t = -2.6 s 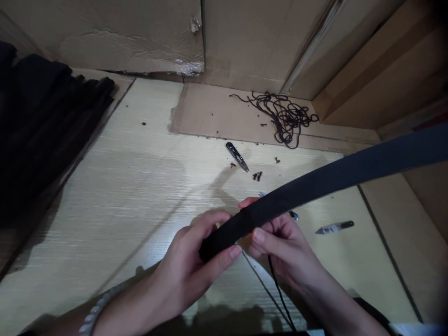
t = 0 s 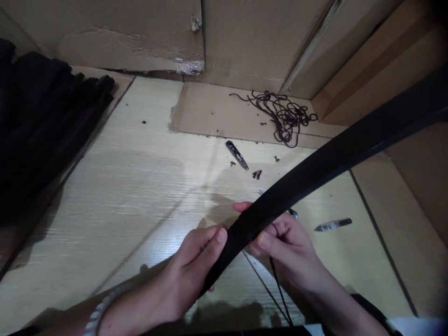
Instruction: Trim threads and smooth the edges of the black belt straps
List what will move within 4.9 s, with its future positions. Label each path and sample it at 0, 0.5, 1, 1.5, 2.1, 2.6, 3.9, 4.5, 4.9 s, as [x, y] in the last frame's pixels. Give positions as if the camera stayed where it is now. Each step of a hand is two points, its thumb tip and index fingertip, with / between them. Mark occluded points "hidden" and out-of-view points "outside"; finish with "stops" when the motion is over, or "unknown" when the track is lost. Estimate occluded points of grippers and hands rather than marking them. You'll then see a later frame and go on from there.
curved black strap: [260, 215] [255, 211] [259, 218] [253, 206] [259, 221] [258, 214] [251, 206] [257, 219] [258, 216]
left hand: [225, 231]/[226, 261] [221, 227]/[219, 256] [237, 263]/[222, 278] [231, 227]/[225, 257] [239, 249]/[233, 263] [226, 226]/[225, 247] [236, 226]/[235, 252] [237, 251]/[233, 265] [234, 237]/[225, 264]
right hand: [256, 234]/[239, 209] [248, 236]/[246, 242] [249, 232]/[239, 218] [250, 225]/[248, 229] [255, 232]/[244, 217] [253, 229]/[244, 224] [248, 223]/[248, 229] [256, 242]/[240, 221] [254, 221]/[246, 218]

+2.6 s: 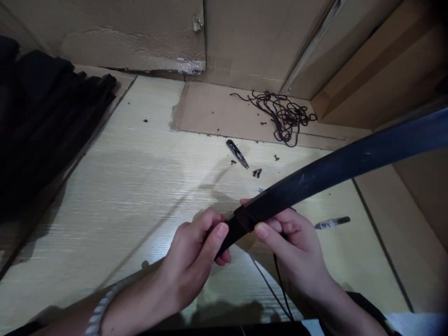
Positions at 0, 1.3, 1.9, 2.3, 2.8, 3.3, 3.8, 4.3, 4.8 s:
curved black strap: [258, 209] [251, 202] [256, 214] [258, 211] [257, 209] [260, 215] [262, 211] [260, 204] [262, 211]
long black cord: [278, 271] [275, 268] [272, 268] [274, 264] [273, 265] [279, 264] [286, 267] [285, 261] [282, 262]
left hand: [226, 221]/[225, 242] [236, 221]/[235, 247] [237, 245]/[233, 260] [234, 232]/[225, 258] [233, 233]/[225, 260] [237, 227]/[241, 245] [236, 238]/[250, 240] [235, 228]/[249, 254] [230, 224]/[233, 268]
right hand: [253, 223]/[244, 219] [248, 218]/[248, 224] [255, 235]/[240, 215] [253, 216]/[246, 213] [254, 220]/[240, 207] [257, 232]/[253, 220] [256, 221]/[252, 213] [262, 213]/[259, 219] unknown

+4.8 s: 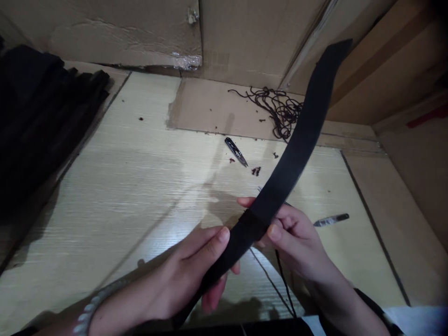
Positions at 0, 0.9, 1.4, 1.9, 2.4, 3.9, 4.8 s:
curved black strap: [262, 211] [254, 208] [253, 206] [226, 184] [225, 176] [267, 208] [249, 185]
long black cord: [283, 263] [277, 265] [276, 265] [237, 210] [240, 210] [292, 273] [285, 238]
left hand: [229, 225]/[232, 269] [237, 237]/[243, 258] [228, 235]/[239, 198] [220, 205]/[215, 175] [215, 196]/[216, 165] [245, 224]/[248, 210] [258, 183]/[246, 208]

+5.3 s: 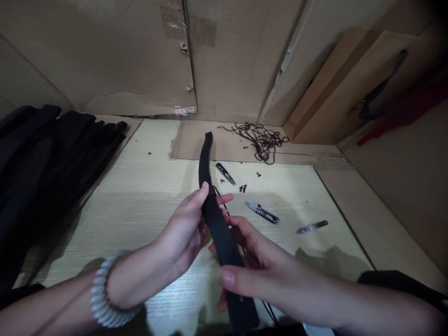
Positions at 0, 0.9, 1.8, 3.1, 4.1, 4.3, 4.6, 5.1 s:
curved black strap: [211, 207] [201, 209] [204, 206] [201, 207] [199, 206] [194, 213] [187, 217] [183, 226]
long black cord: [225, 209] [224, 215] [194, 237] [198, 242] [199, 237] [196, 243] [187, 239] [186, 247]
left hand: [213, 183]/[225, 194] [218, 203]/[222, 198] [208, 215]/[214, 199] [215, 211]/[215, 213] [213, 217]/[216, 213] [210, 221]/[210, 222] [201, 209]/[207, 210] [184, 219]/[188, 225]
right hand: [212, 285]/[211, 235] [244, 250]/[234, 251] [247, 249]/[234, 253] [234, 237]/[217, 240] [238, 246]/[222, 236] [247, 238]/[231, 280] [232, 264]/[231, 262] [241, 270]/[239, 270]

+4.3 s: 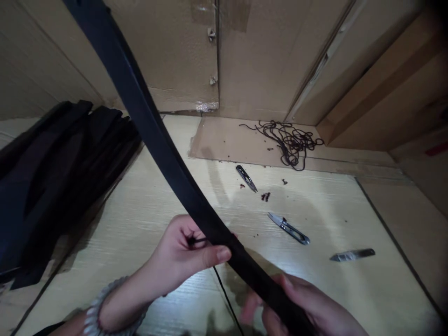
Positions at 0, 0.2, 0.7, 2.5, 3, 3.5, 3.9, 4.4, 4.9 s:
curved black strap: [214, 228] [205, 231] [202, 244] [191, 261] [213, 239] [212, 248] [215, 240] [207, 251] [213, 245]
long black cord: [217, 274] [206, 266] [206, 282] [200, 310] [219, 254] [215, 264] [221, 251] [215, 267] [222, 261]
left hand: [235, 249]/[234, 246] [226, 232]/[229, 227] [207, 250]/[207, 245] [198, 294]/[200, 265] [208, 255]/[202, 246] [203, 259]/[191, 249] [212, 243]/[194, 248] [194, 256]/[187, 254] [204, 245]/[194, 253]
right hand: [276, 268]/[255, 319] [257, 299]/[252, 290] [269, 314]/[263, 305] unknown

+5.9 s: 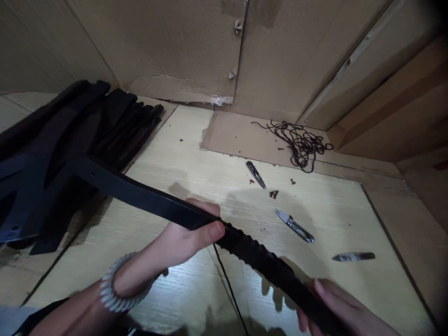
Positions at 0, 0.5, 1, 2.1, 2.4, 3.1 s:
curved black strap: [228, 238] [221, 230] [226, 231] [226, 233] [224, 224] [225, 228]
long black cord: [246, 249] [237, 240] [243, 240] [238, 240] [235, 231] [233, 233]
left hand: [229, 227]/[206, 239] [222, 206]/[209, 225] [204, 221]/[204, 229] [208, 190]/[202, 218] [203, 187]/[206, 214] [200, 195]/[199, 216]
right hand: [309, 273]/[300, 315] [312, 270]/[302, 291] [316, 269]/[305, 300] [316, 275]/[322, 279] [320, 271]/[310, 275] [311, 280]/[312, 275]

